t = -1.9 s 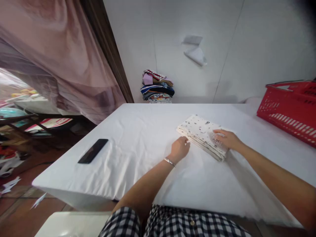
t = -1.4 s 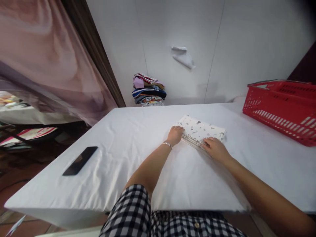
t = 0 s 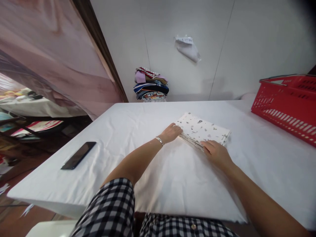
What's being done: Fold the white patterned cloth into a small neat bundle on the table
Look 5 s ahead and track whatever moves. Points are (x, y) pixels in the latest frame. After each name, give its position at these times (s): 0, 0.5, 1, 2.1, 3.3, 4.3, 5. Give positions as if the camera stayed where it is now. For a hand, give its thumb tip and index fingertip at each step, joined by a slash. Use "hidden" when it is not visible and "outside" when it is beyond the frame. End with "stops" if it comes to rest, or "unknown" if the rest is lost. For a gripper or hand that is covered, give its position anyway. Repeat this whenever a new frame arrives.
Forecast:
left hand: (179, 131)/(181, 133) (175, 131)/(178, 130) (169, 129)/(172, 127) (171, 128)/(172, 125) (174, 131)/(178, 131) (196, 143)/(197, 137) (202, 154)/(206, 148)
right hand: (206, 147)/(200, 145) (204, 149)/(200, 147) (205, 151)/(199, 148) (206, 152)/(199, 147) (206, 152)/(198, 148) (229, 139)/(226, 138) (227, 133)/(226, 130)

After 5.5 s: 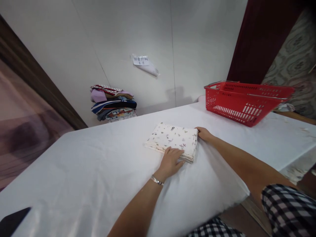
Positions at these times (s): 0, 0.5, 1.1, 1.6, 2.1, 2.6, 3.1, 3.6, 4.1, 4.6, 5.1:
left hand: (183, 162)/(186, 152) (182, 161)/(185, 154) (181, 161)/(186, 155) (182, 162)/(186, 156) (183, 162)/(186, 156) (184, 163)/(187, 157) (185, 166)/(187, 156) (165, 151)/(167, 153) (150, 146)/(152, 141) (154, 146)/(157, 143) (155, 146)/(157, 143)
right hand: (198, 133)/(193, 131) (201, 128)/(197, 125) (184, 134)/(188, 130) (168, 134)/(169, 128) (158, 131)/(159, 126) (154, 136)/(155, 130) (152, 144)/(150, 140) (161, 149)/(157, 144) (166, 149)/(167, 152) stops

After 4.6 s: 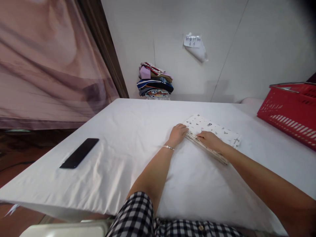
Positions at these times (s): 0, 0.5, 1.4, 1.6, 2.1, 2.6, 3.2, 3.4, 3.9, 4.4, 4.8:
left hand: (185, 131)/(189, 130) (186, 131)/(189, 130) (185, 134)/(190, 130) (185, 134)/(191, 130) (186, 133)/(188, 134) (186, 134)/(190, 134) (189, 138)/(195, 137) (192, 140)/(199, 137) (199, 143)/(203, 143) stops
right hand: (197, 138)/(197, 141) (199, 138)/(197, 140) (201, 139)/(196, 137) (200, 138)/(194, 135) (199, 140)/(194, 139) (200, 143)/(196, 141) (228, 159)/(221, 156) (236, 164)/(227, 159) (233, 159)/(227, 155) (232, 158)/(224, 157) (231, 159)/(223, 158)

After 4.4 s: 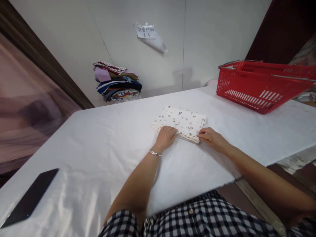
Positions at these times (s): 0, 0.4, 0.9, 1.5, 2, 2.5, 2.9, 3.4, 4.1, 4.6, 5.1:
right hand: (200, 138)/(196, 139) (200, 139)/(195, 140) (199, 139)/(196, 141) (198, 138)/(197, 141) (202, 139)/(199, 142) (200, 140)/(200, 143) (199, 140)/(200, 143) stops

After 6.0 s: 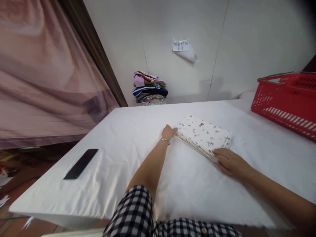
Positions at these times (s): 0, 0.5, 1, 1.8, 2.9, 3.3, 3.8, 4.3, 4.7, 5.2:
white patterned folded cloth: (203, 136) (200, 134) (195, 133) (191, 134) (199, 139) (200, 142) (199, 143) (199, 144) (195, 144) (195, 144)
left hand: (176, 128)/(172, 129) (173, 123)/(172, 123) (168, 121)/(167, 124) (184, 138)/(183, 142) (179, 138)/(173, 128) (183, 140)/(182, 129) (192, 145)/(184, 136) stops
right hand: (219, 162)/(215, 161) (209, 160)/(205, 158) (196, 157)/(194, 158) (207, 142)/(204, 139) (217, 144)/(217, 144) (219, 145)/(218, 141) (196, 130)/(195, 125) (192, 128)/(194, 124) (176, 128)/(174, 126) (175, 129)/(173, 125)

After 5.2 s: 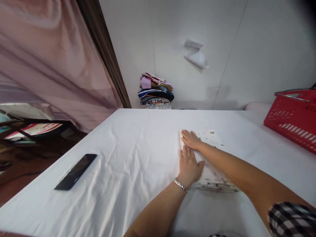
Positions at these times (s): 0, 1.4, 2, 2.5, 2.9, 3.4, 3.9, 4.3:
white patterned folded cloth: (205, 158) (206, 157) (205, 157) (209, 158) (208, 160) (213, 164) stops
left hand: (203, 162)/(193, 148) (198, 142)/(188, 135) (198, 142)/(189, 136) (202, 151)/(195, 141) (187, 161)/(188, 156) (190, 183)/(188, 182) (188, 180)/(188, 182) (187, 183)/(188, 182)
right hand: (182, 138)/(180, 133) (202, 136)/(202, 132) (204, 150)/(204, 141) (216, 158)/(214, 148) (223, 169)/(217, 160) (197, 181)/(192, 178) (196, 177)/(193, 181) (195, 180)/(190, 181)

